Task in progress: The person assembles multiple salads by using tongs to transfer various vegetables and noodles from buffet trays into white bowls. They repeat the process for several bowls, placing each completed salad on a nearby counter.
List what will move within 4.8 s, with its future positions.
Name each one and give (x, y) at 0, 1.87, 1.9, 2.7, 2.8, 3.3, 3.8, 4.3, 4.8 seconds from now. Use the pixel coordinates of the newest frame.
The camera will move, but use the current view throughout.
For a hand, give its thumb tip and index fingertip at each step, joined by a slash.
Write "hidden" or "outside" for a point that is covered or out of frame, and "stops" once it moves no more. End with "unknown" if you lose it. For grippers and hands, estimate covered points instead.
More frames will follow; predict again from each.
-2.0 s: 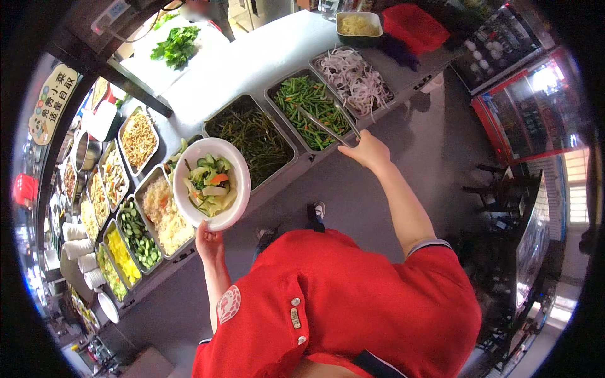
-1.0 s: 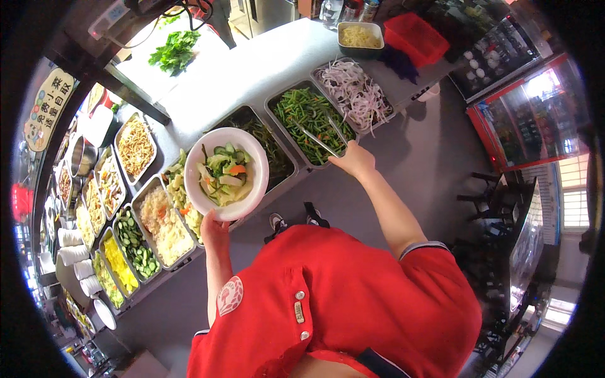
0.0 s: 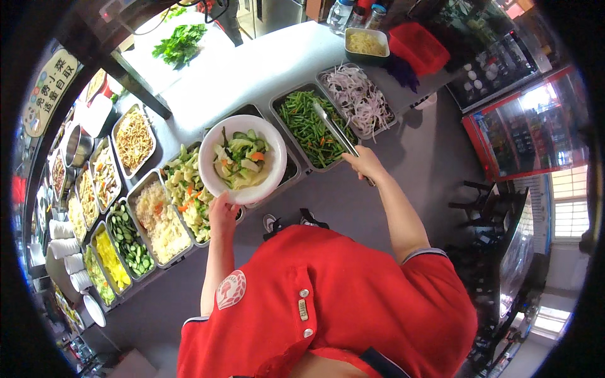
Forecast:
white bowl of mixed salad: (243, 160) (257, 143) (258, 142) (275, 142) (278, 141) (300, 132) (308, 129) (323, 121) (327, 115)
metal tongs: (338, 135) (333, 137) (342, 131) (376, 118) (378, 115) (377, 101) (380, 101) (392, 82) (361, 105)
portion of green beans: (316, 108) (263, 133) (263, 133) (263, 133) (263, 133) (263, 133) (263, 133) (263, 133) hidden
portion of sliced red onion: hidden hidden hidden (364, 98) (364, 98) (356, 82) (359, 81) (363, 60) (324, 101)
left hand: (226, 196)/(229, 192) (237, 174)/(240, 171) (239, 174)/(240, 171) (256, 175)/(259, 170) (260, 174)/(262, 170) (276, 159)/(281, 156) (284, 155)/(287, 154) (302, 143)/(306, 144) (308, 142)/(310, 139)
right hand: (343, 155)/(352, 161) (362, 158)/(368, 147) (367, 157)/(374, 146) (381, 133)/(387, 136) (384, 132)/(390, 135) (384, 120)/(392, 123) (387, 117)/(395, 121) (403, 102)/(413, 107) (385, 126)/(392, 124)

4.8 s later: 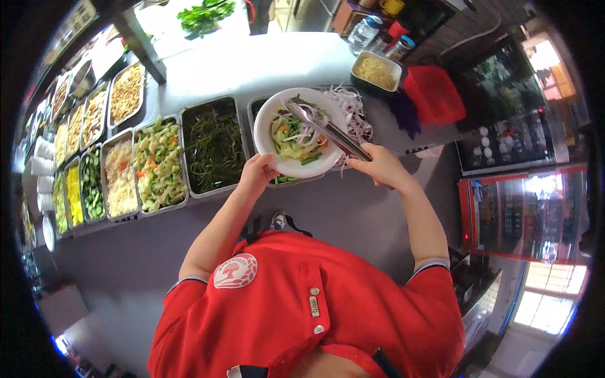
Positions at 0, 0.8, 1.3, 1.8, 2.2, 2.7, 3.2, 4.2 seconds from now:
white bowl of mixed salad: (301, 132) (158, 186) (91, 226) (76, 219) (69, 208) (65, 209) (67, 217) (68, 210)
metal tongs: (333, 133) (151, 155) (89, 194) (73, 204) (72, 198) (79, 213) (79, 213) (52, 193)
portion of sliced red onion: (295, 117) (119, 181) stops
yellow pickled radish slices: hidden hidden hidden hidden hidden (72, 204) (73, 207) (59, 177)
left hand: (270, 153)/(275, 150) (150, 223)/(156, 216) (100, 256)/(102, 250) (82, 244)/(83, 240) (72, 232)/(74, 228) (64, 231)/(66, 226) (66, 239)/(67, 235) (68, 230)/(70, 227)
right hand: (349, 164)/(360, 164) (180, 191)/(193, 176) (103, 217)/(113, 210) (82, 216)/(88, 206) (79, 214)/(84, 207) (80, 232)/(87, 228) (81, 227)/(85, 221) (53, 219)/(56, 214)

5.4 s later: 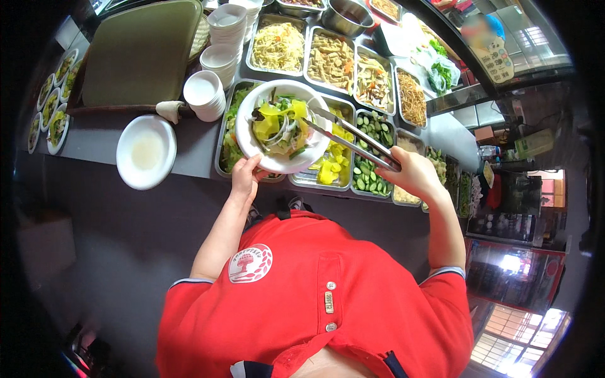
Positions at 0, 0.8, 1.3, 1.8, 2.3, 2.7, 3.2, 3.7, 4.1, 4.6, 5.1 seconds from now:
white bowl of mixed salad: (284, 127) (276, 117) (278, 118) (281, 104) (282, 102) (282, 89) (294, 89) (306, 108) (278, 138) (150, 161) (67, 193)
metal tongs: (355, 140) (351, 59) (310, 4) (310, 5) (311, 5) (326, 0) (342, 84) (370, 105) (350, 126) (342, 84) (219, 53)
portion of peanuts and diced carrot: hidden hidden outside outside outside outside (314, 54) (42, 112) stops
left hand: (257, 154)/(261, 149) (250, 145)/(252, 141) (251, 143)/(253, 139) (253, 125)/(257, 124) (254, 124)/(258, 123) (256, 111)/(259, 112) (267, 105)/(269, 105) (273, 124)/(276, 125) (240, 164)/(246, 157) (133, 209)/(138, 199) (70, 227)/(72, 220)
right hand: (379, 172)/(395, 165) (365, 90)/(372, 92) (308, 18)/(313, 25) (308, 19)/(315, 29) (311, 18)/(318, 26) (330, 16)/(339, 22) (362, 113)/(375, 115) (383, 143)/(393, 141) (370, 164)/(373, 161) (349, 130)/(350, 134) (234, 95)/(240, 104)

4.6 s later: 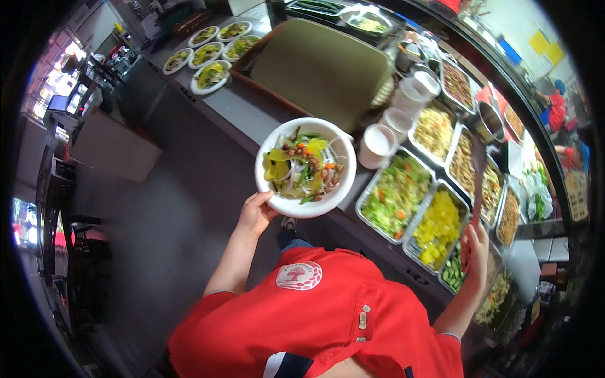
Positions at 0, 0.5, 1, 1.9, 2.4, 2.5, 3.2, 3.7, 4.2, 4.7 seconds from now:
white bowl of mixed salad: (305, 167) (195, 132) (168, 127) (159, 66) (185, 60) (186, 59) (175, 47) stops
metal tongs: (477, 189) (410, 123) (288, 73) (228, 31) (205, 38) (199, 41) (175, 143) (202, 246) (316, 269) (390, 236)
white bowl: (303, 156) (303, 156) (303, 156) (303, 156) (303, 156) (303, 156) (303, 156) (303, 156) (302, 162) (289, 152)
left hand: (268, 192)/(275, 188) (179, 159)/(184, 156) (156, 152)/(160, 149) (150, 76)/(153, 77) (175, 67)/(177, 68) (175, 67)/(178, 68) (187, 49)/(191, 53) (280, 141)/(278, 145) (278, 154)/(276, 157) (261, 137)/(261, 141)
right hand: (470, 226)/(467, 229) (412, 163)/(412, 171) (293, 97)/(297, 104) (220, 44)/(222, 48) (188, 53)/(186, 59) (182, 57)/(179, 63) (158, 150)/(158, 161) (180, 240)/(179, 247) (286, 269)/(281, 278) (370, 258)/(377, 267)

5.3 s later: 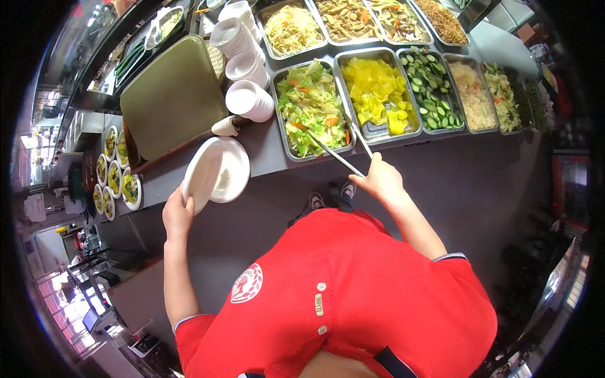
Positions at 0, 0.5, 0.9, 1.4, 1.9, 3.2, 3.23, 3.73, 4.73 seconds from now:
metal tongs: (347, 149) (350, 146) (346, 147) (346, 131) (357, 147) (447, 113) (448, 112) (430, 91) (369, 21)
white bowl: (202, 176) (198, 182) (191, 176) (226, 170) (312, 142) (376, 104) (376, 102) (382, 92) (336, 82)
portion of lettuce: hidden (331, 129) (328, 126) (319, 103) (308, 143) (375, 102) stops
portion of cucumber slices: hidden hidden hidden hidden hidden (446, 85) (448, 82) (329, 48) (329, 48)
left hand: (189, 196)/(184, 183) (190, 209)/(182, 193) (192, 204)/(186, 195) (219, 195)/(225, 192) (290, 161)/(296, 160) (342, 130)/(343, 127) (343, 128)/(345, 125) (354, 116)/(358, 115) (317, 120)/(321, 117)
right hand: (353, 179)/(376, 163) (353, 171)/(369, 166) (350, 169)/(362, 167) (354, 160)/(365, 158) (377, 184)/(390, 181) (450, 135)/(451, 141) (451, 134)/(453, 141) (446, 126)/(445, 127) (378, 35)/(385, 38)

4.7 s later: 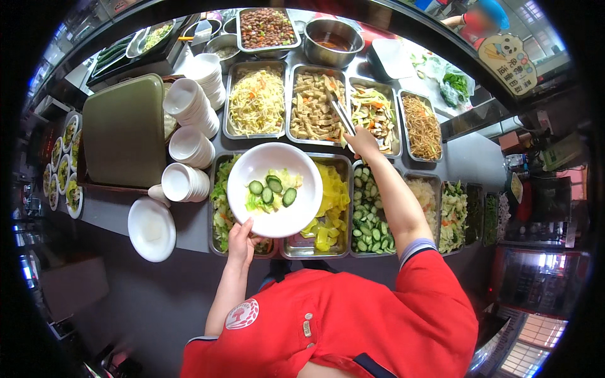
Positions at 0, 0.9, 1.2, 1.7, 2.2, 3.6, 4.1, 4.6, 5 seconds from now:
metal tongs: (342, 115) (332, 174) (324, 177) (283, 116) (292, 95) (424, 197) (266, 106) (283, 105) (301, 82)
white bowl: (275, 190) (288, 166) (275, 175) (264, 194) (263, 185) (349, 214) (279, 221) (266, 199) (274, 182)
portion of tofu skin with carrot: (332, 96) (283, 163) (287, 170) stops
bunch of pale noodles: hidden hidden hidden (262, 102) (252, 75) (269, 203) stops
bunch of pale noodles: hidden hidden hidden hidden hidden hidden (251, 95) (255, 92) (252, 64)
left hand: (247, 219)/(253, 214) (264, 191)/(269, 191) (252, 204)/(257, 200) (242, 223)/(247, 219) (242, 215)/(247, 210) (317, 242)/(319, 232) (259, 256)/(262, 249) (244, 232)/(248, 226) (251, 210)/(256, 206)
right hand: (345, 135)/(352, 138) (358, 202)/(367, 194) (351, 201)/(362, 190) (295, 141)/(306, 138) (309, 124)/(321, 124) (430, 233)/(431, 222) (281, 128)/(291, 126) (296, 128)/(306, 129) (319, 112)/(333, 113)

